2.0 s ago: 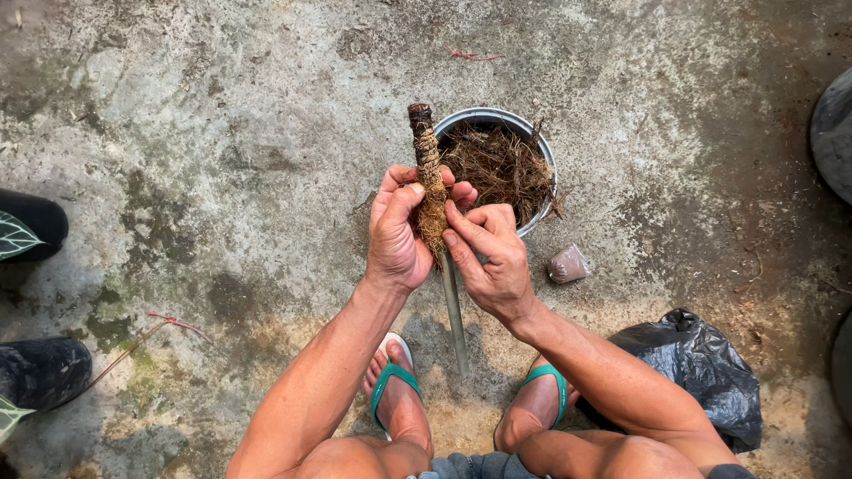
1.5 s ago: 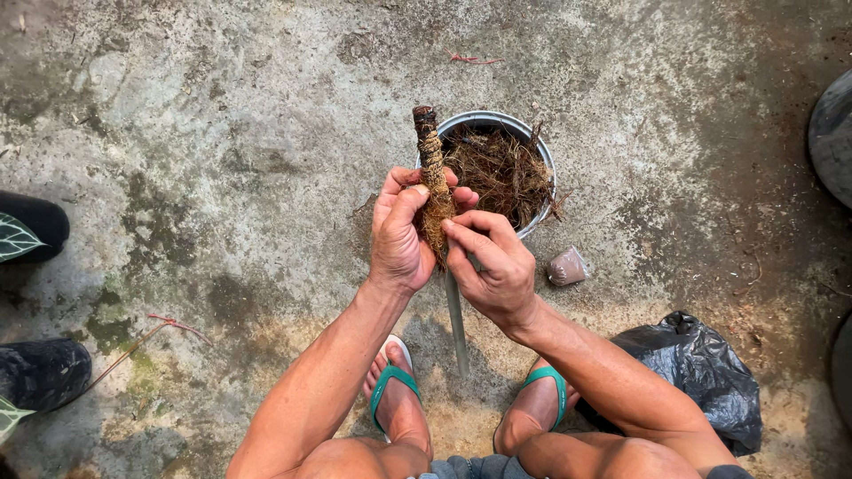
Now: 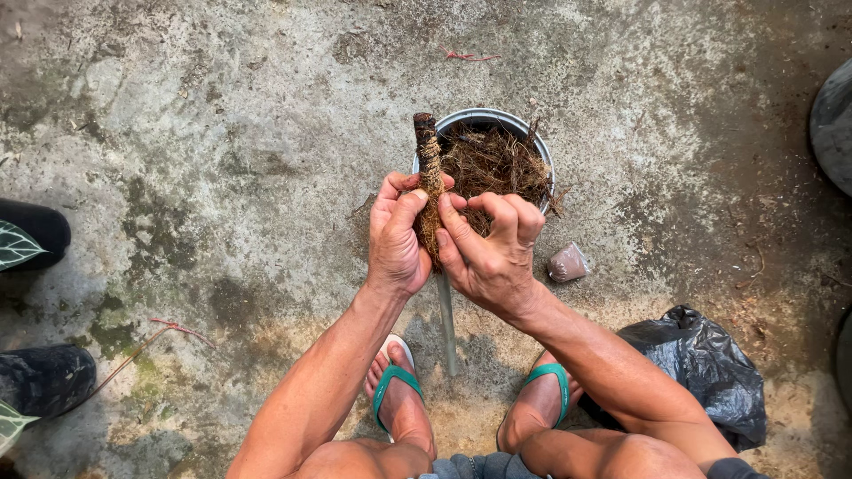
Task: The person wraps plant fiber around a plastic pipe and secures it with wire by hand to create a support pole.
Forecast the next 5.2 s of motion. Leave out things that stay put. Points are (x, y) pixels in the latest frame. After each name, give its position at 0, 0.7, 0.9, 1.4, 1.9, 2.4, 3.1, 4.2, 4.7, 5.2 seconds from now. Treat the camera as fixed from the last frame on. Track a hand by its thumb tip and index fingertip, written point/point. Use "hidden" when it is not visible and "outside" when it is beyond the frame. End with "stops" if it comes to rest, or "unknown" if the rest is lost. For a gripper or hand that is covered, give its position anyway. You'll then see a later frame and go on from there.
fiber-wrapped plastic pipe: (434, 229) (433, 239) (429, 242) (438, 241) (453, 233) (450, 233) (447, 229) (459, 275) (460, 274) (459, 267)
left hand: (421, 191)/(418, 178) (427, 201)/(424, 187) (426, 199)/(425, 187) (447, 208)/(446, 196) (461, 220)/(464, 210) (467, 239)/(470, 216) (462, 230)/(459, 205) (469, 288)/(473, 245) (470, 291)/(475, 249) (468, 282)/(473, 237)
right hand: (441, 232)/(442, 201) (477, 217)/(464, 174) (472, 220)/(464, 200) (466, 237)/(475, 214) (477, 227)/(480, 228) (485, 230)/(489, 232) (486, 252)/(485, 236) (485, 257)/(499, 240) (488, 251)/(498, 245) (482, 248)/(494, 250)

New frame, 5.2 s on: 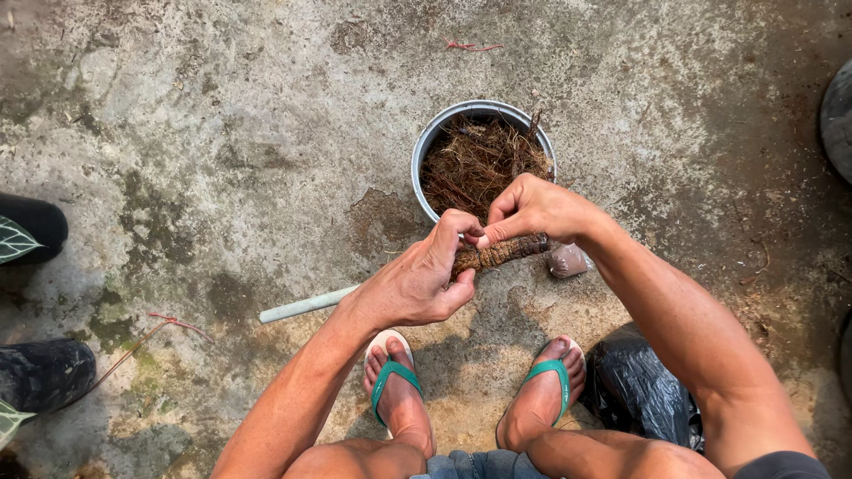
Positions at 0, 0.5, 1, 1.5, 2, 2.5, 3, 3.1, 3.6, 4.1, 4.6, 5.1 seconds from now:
fiber-wrapped plastic pipe: (461, 261) (438, 231) (365, 217) (431, 250) (437, 222) (442, 234) (454, 268) (455, 272) (461, 280) (466, 286) (461, 293) (455, 258)
left hand: (469, 276)/(475, 230) (445, 239)/(438, 184) (366, 184)/(347, 127) (440, 226)/(431, 166) (451, 227)/(437, 166) (462, 241)/(448, 179) (475, 279)/(475, 223) (470, 286)/(478, 231) (472, 292)/(483, 236) (473, 298)/(486, 232) (484, 302)/(484, 221) (460, 258)/(442, 184)
right hand: (483, 241)/(495, 243) (482, 233)/(484, 254) (526, 251)/(522, 261) (477, 222)/(463, 199) (479, 238)/(479, 229) (504, 266)/(481, 241) (497, 269)/(484, 254) (490, 275)/(488, 259) (482, 286)/(479, 270) (486, 286)/(498, 277) (495, 270)/(496, 269) (497, 245)/(484, 239)

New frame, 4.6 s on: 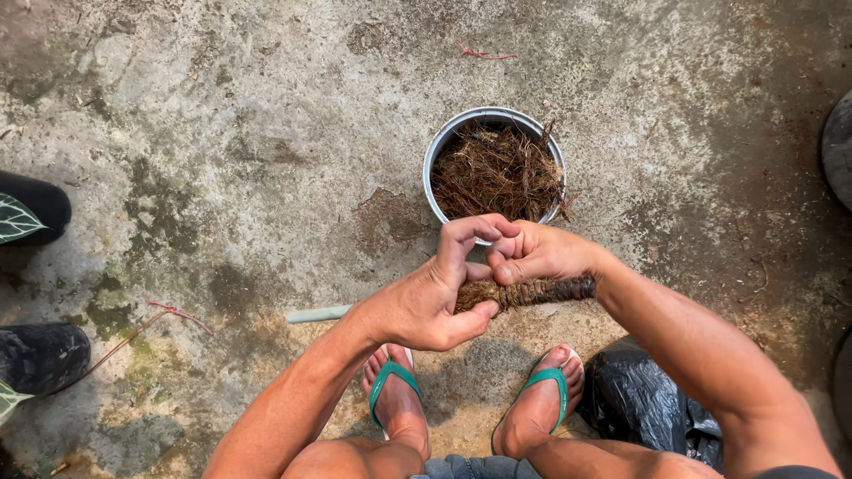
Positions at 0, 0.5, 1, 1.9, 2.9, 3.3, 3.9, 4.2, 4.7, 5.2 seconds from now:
fiber-wrapped plastic pipe: (469, 297) (463, 261) (461, 243) (472, 268) (489, 257) (485, 265) (509, 247) (502, 247) stops
left hand: (490, 307)/(496, 226) (469, 261)/(454, 187) (480, 248)/(458, 190) (460, 209)/(474, 194) (501, 272)/(522, 259) (501, 292)/(527, 261) (515, 273)/(505, 208) (510, 265)/(512, 211) (510, 269)/(507, 227) (506, 264)/(505, 226)
right hand: (499, 276)/(501, 275) (505, 250)/(491, 243) (501, 259)/(505, 258) (499, 233)/(502, 231) (510, 252)/(503, 234) (509, 265)/(511, 251) (511, 260)/(516, 241) (513, 252)/(518, 241) (502, 254)/(512, 245) (500, 249)/(510, 244)

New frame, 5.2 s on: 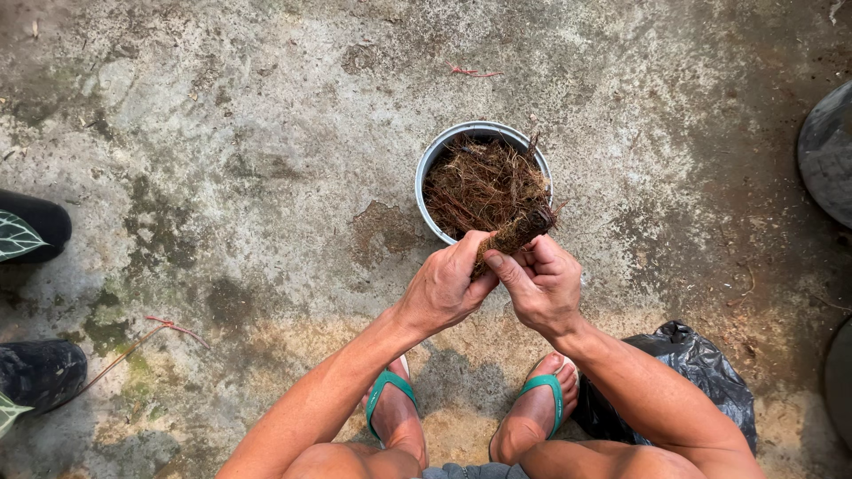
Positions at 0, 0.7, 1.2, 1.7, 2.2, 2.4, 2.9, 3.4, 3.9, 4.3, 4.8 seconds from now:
fiber-wrapped plastic pipe: (489, 253) (493, 248) (473, 257) (464, 268) (475, 270) (473, 267) (473, 266) (474, 267) (479, 280) (460, 297) (462, 294)
left hand: (498, 271)/(496, 233) (499, 256)/(486, 204) (494, 275)/(500, 261) (479, 291)/(490, 278) (485, 265)/(495, 284) (490, 278)/(503, 279) (496, 280)/(497, 265) (484, 279)/(476, 269) (479, 296)/(478, 287) (490, 312)/(474, 280) (489, 312)/(486, 262)
right hand: (492, 257)/(502, 252) (488, 261)/(500, 248) (507, 265)/(502, 253) (510, 264)/(506, 259) (516, 268)/(513, 264) (517, 272)/(514, 267) (511, 279)/(510, 274) (521, 294)/(504, 269) (515, 292)/(504, 279) (501, 284)/(500, 268) (506, 276)/(503, 278)

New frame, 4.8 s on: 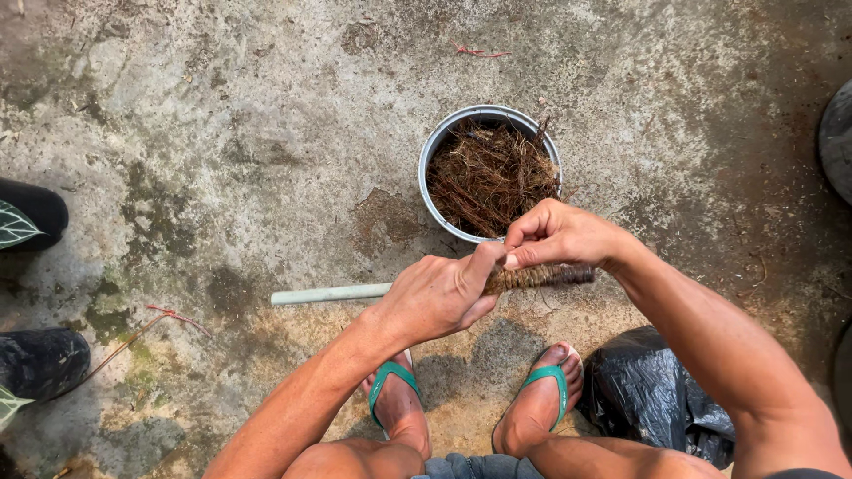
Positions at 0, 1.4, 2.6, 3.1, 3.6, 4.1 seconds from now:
fiber-wrapped plastic pipe: (466, 283) (435, 222) (451, 233) (465, 235) (469, 252) (453, 280)
left hand: (493, 302)/(491, 251) (458, 223)/(468, 212) (480, 244)/(488, 207) (485, 240)/(485, 208) (477, 265)/(469, 257) (486, 286)/(470, 277)
right hand: (511, 264)/(508, 266) (501, 264)/(486, 255) (497, 244)/(495, 241) (499, 260)/(502, 243) (514, 275)/(494, 253) (496, 275)/(496, 260)

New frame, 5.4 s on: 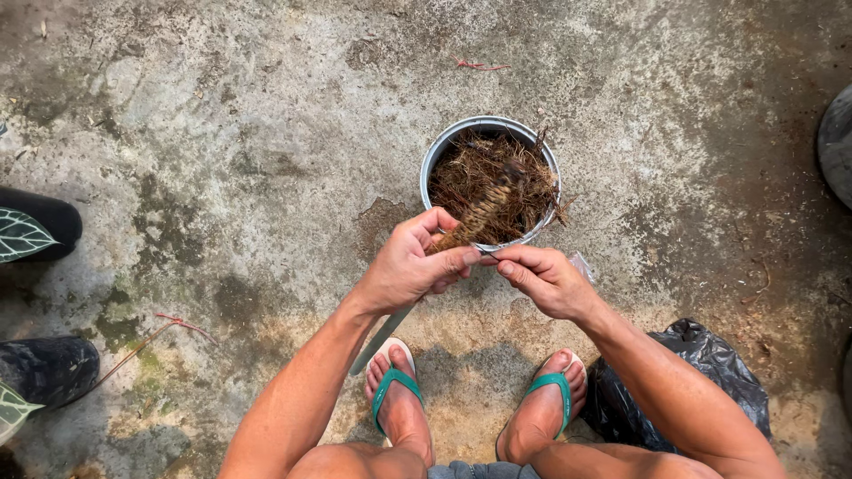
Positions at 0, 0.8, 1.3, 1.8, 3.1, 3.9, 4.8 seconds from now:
fiber-wrapped plastic pipe: (445, 243) (448, 242) (449, 253) (460, 243) (460, 257) (459, 294) (463, 245)
left hand: (471, 255)/(460, 239) (472, 255)/(460, 238) (441, 253)/(457, 235) (459, 245)/(466, 227) (473, 268)/(463, 245) (480, 312)/(490, 282) (480, 251)/(462, 209)
right hand: (502, 271)/(487, 264) (491, 251)/(487, 248) (502, 236)/(490, 238) (493, 256)/(487, 249) (512, 281)/(497, 260) (503, 286)/(501, 282) (501, 251)/(498, 245)

